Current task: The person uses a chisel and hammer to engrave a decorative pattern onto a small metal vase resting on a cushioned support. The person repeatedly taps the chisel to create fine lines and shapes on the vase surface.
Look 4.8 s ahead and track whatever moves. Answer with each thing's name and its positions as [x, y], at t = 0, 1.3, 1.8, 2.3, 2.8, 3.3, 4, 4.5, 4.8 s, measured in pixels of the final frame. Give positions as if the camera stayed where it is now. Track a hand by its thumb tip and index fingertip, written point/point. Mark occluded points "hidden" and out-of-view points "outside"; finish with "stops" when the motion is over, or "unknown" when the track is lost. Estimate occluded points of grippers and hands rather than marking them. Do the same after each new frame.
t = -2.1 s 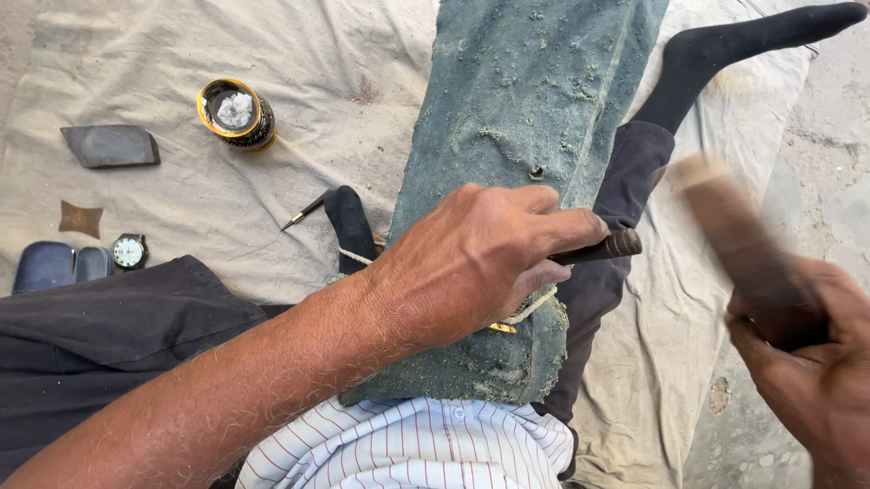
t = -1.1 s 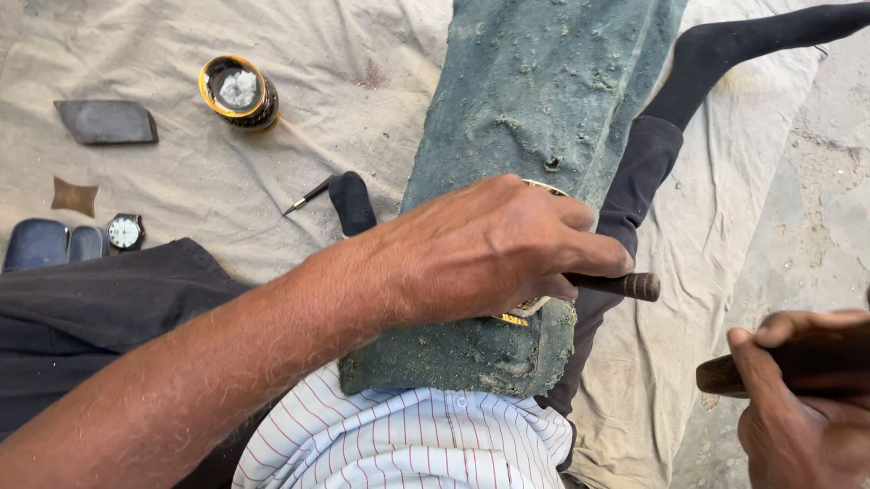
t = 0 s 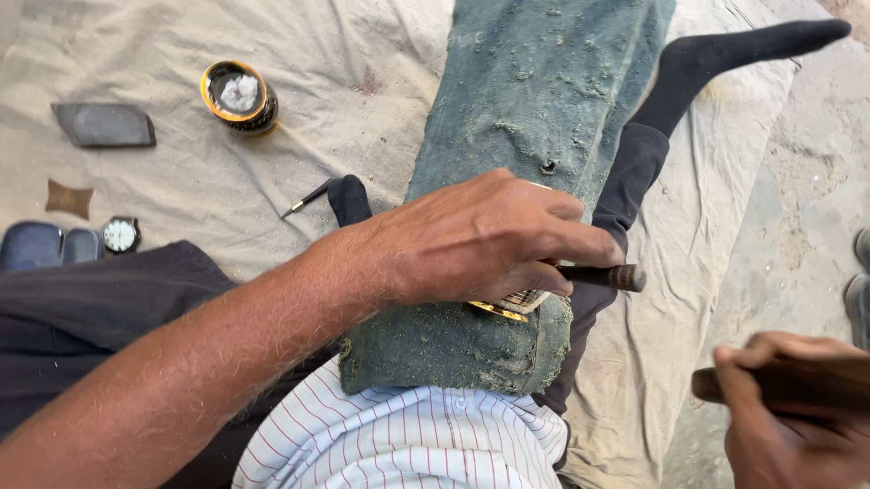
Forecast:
dark metal chisel: [587, 274] [515, 225] [579, 223] [573, 231] [401, 268] [447, 321] [438, 277] [452, 232] [492, 215]
wooden mallet stick: [795, 387] [653, 148] [816, 162] [724, 227] [615, 348] [574, 348] [590, 370] [616, 403] [699, 415]
left hand: [562, 308]/[618, 263] [542, 247]/[528, 208] [570, 258]/[586, 189] [572, 260]/[589, 198] [429, 295]/[415, 276] [464, 353]/[456, 320] [459, 311]/[451, 288] [470, 269]/[470, 235] [498, 249]/[507, 201]
right hand: [741, 357]/[750, 348] [809, 193]/[781, 142] [749, 278]/[756, 263] [750, 311]/[764, 295] [582, 363]/[592, 330] [547, 350]/[554, 332] [568, 360]/[573, 341] [558, 416]/[578, 386] [602, 451]/[627, 401]

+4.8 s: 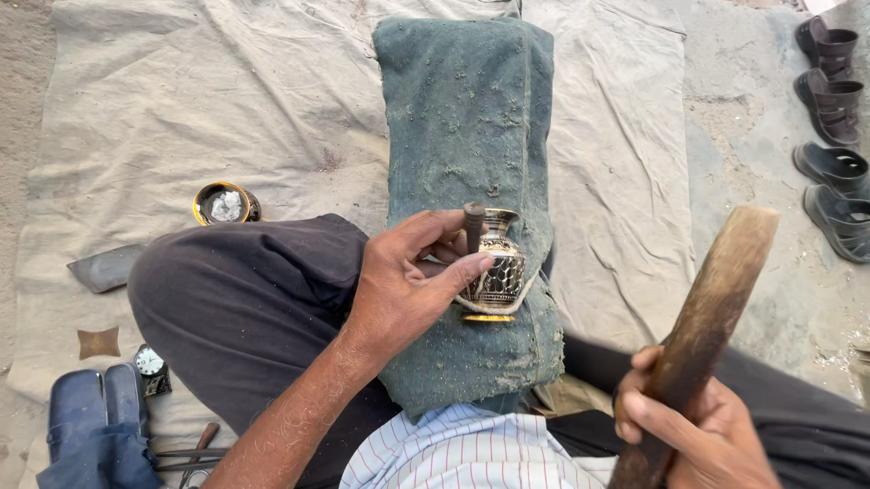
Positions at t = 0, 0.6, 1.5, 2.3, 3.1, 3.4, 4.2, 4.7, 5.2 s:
dark metal chisel: [473, 239] [501, 210] [517, 216] stops
wooden mallet stick: [696, 346] [743, 262] [669, 206] [692, 163] [688, 191] [678, 192] [755, 215] [674, 213] [698, 180]
left hand: [486, 263]/[480, 225] [513, 238]/[499, 189] [527, 242]/[521, 190] [524, 249]/[520, 198] stops
right hand: [630, 403]/[637, 356] [689, 290]/[697, 250] [688, 240]/[687, 219] [693, 235]/[689, 214] [678, 226]/[673, 204] [684, 229]/[678, 207] [707, 247]/[702, 222] [710, 249]/[705, 224] [717, 248]/[714, 222]

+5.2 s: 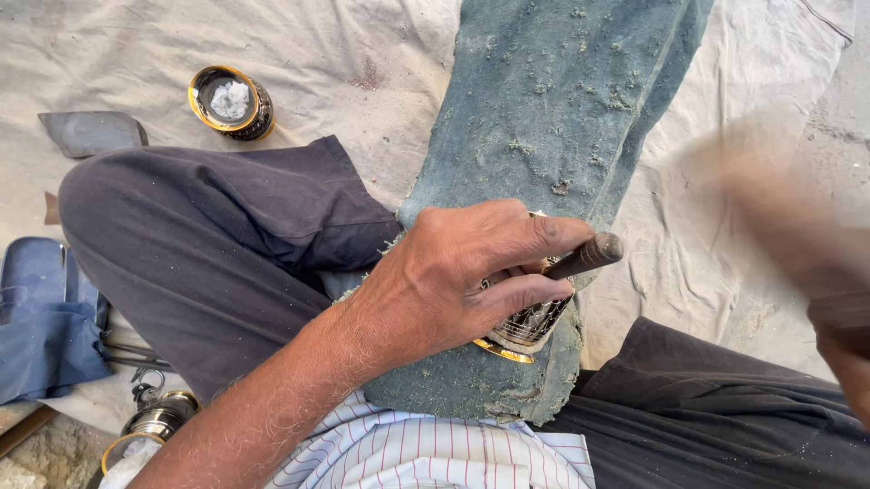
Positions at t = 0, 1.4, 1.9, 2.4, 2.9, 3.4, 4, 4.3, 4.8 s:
dark metal chisel: [575, 261] [618, 255] [618, 259] [620, 262] [620, 261] [620, 262] [616, 263] [613, 261] [607, 257]
wooden mallet stick: [802, 238] [816, 289] [785, 271] [738, 299] [840, 316] [808, 295] [841, 357] [778, 299] [856, 263]
left hand: [564, 298]/[593, 231] [599, 290]/[630, 230] [599, 294]/[640, 230] [598, 299]/[648, 228] [595, 299]/[644, 229] [599, 300]/[649, 233] [594, 302]/[644, 233] [591, 298]/[638, 234] [584, 295]/[635, 226]
right hand: [784, 324]/[796, 295] [729, 349]/[746, 358] [720, 349]/[732, 350] [730, 357]/[745, 340] [730, 357]/[750, 323] [743, 349]/[762, 313] [749, 349]/[777, 338] [746, 343]/[773, 332] [749, 336]/[776, 329]

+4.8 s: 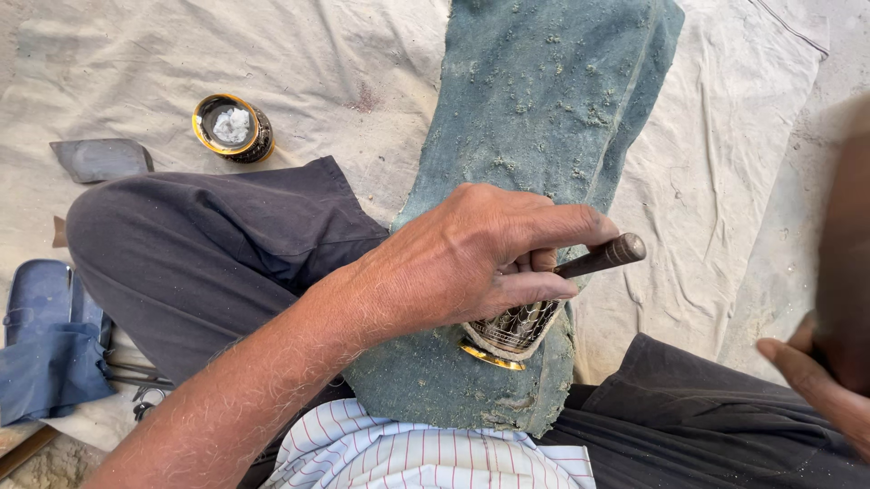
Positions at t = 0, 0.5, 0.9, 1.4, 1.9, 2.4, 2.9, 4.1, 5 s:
dark metal chisel: [589, 262] [585, 258] [584, 255] [581, 255] [580, 255] [579, 257] [576, 253] [570, 250] [568, 249]
wooden mallet stick: [846, 265] [836, 245] [848, 259] [775, 270] [838, 229] [867, 290] outside [869, 344] [827, 216]
left hand: [569, 300]/[613, 231] [569, 299]/[614, 230] [569, 296]/[611, 226] [569, 295]/[609, 224] [566, 295]/[605, 222] [561, 300]/[595, 228] [560, 292]/[595, 223] [560, 287]/[597, 216] [558, 293]/[590, 219]
right hand: [746, 341]/[772, 333] [754, 342]/[778, 340] [761, 342]/[790, 347] [770, 342]/[797, 338] [797, 332]/[825, 348] [795, 334]/[826, 342] [789, 321]/[817, 338] [778, 342]/[806, 344] [804, 303]/[840, 327]

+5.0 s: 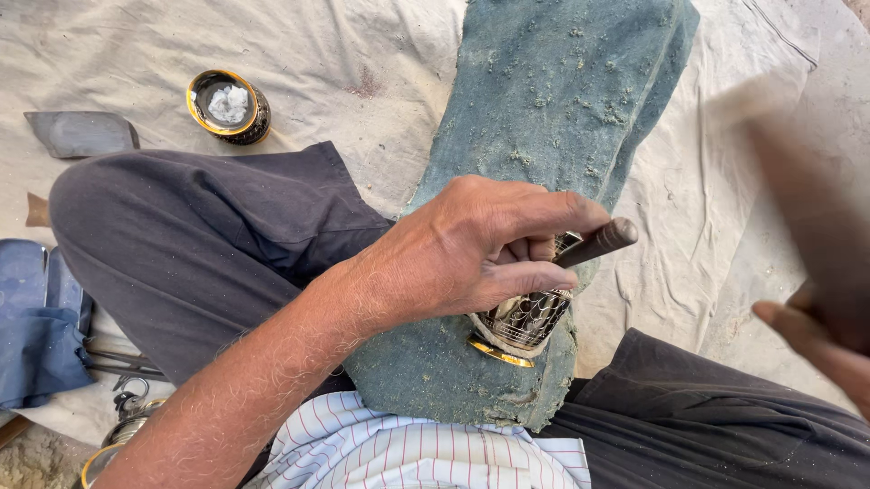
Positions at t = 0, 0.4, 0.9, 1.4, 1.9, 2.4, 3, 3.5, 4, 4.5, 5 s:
dark metal chisel: [585, 249] [586, 250] [585, 246] [579, 251] [575, 250] [573, 229] [533, 211] [530, 194] [564, 306] [587, 306] [587, 313]
wooden mallet stick: [816, 224] [750, 258] [853, 202] [812, 219] [860, 387] [817, 394] [829, 326] [619, 303] [675, 305] [741, 391] [722, 323]
left hand: [572, 293]/[608, 220] [570, 290]/[602, 221] [570, 291]/[600, 220] [568, 293]/[601, 228] [563, 290]/[593, 218] [564, 278]/[585, 200] [555, 254]/[557, 202] [555, 227]/[550, 179] [556, 336]/[571, 282] [566, 339]/[605, 285] [563, 339]/[610, 290]
right hand: [790, 307]/[821, 331] [764, 326]/[781, 281] [784, 305]/[805, 291] [793, 335]/[810, 310] [804, 342]/[822, 307] [802, 343]/[820, 296] [731, 341]/[761, 271] [579, 350]/[574, 292] [627, 362]/[644, 308] [671, 415]/[696, 410] [667, 386]/[677, 363]

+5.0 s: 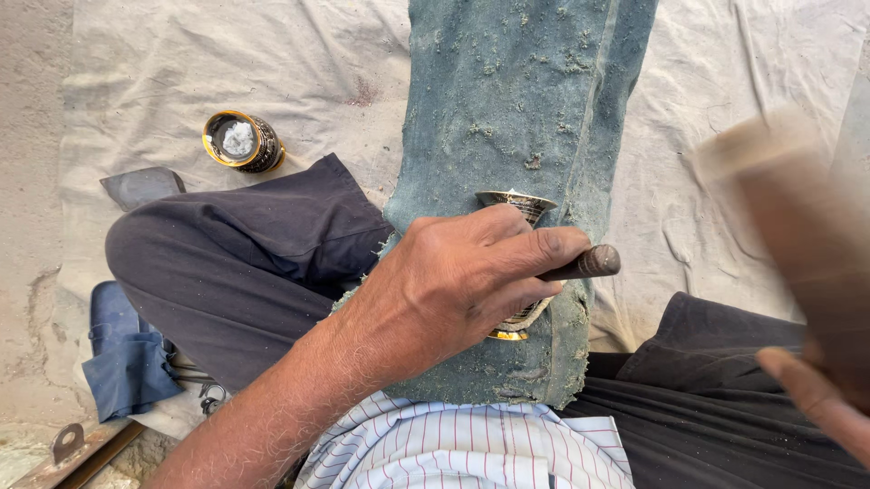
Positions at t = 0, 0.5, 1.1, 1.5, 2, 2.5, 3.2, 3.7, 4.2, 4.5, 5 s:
dark metal chisel: [571, 266] [572, 267] [576, 264] [576, 261] [575, 261] [573, 262] [568, 265] [542, 270] [543, 277] stops
wooden mallet stick: [809, 265] [745, 297] [767, 291] outside [791, 285] outside outside outside outside [792, 317] [838, 292]
left hand: [553, 299]/[588, 235] [557, 298]/[592, 232] [556, 297]/[589, 232] [558, 294]/[592, 224] [558, 292]/[588, 227] [558, 296]/[588, 227] [554, 299]/[585, 232] [535, 305]/[554, 247] [536, 309]/[559, 251] stops
right hand: [746, 348]/[757, 321] [749, 341]/[748, 310] [748, 350]/[782, 321] [772, 363]/[797, 329] [805, 329]/[842, 345] [817, 334]/[849, 355] [808, 369]/[816, 366] [818, 367]/[841, 365] [804, 361]/[824, 330] [793, 351]/[829, 244] [801, 366]/[821, 308]

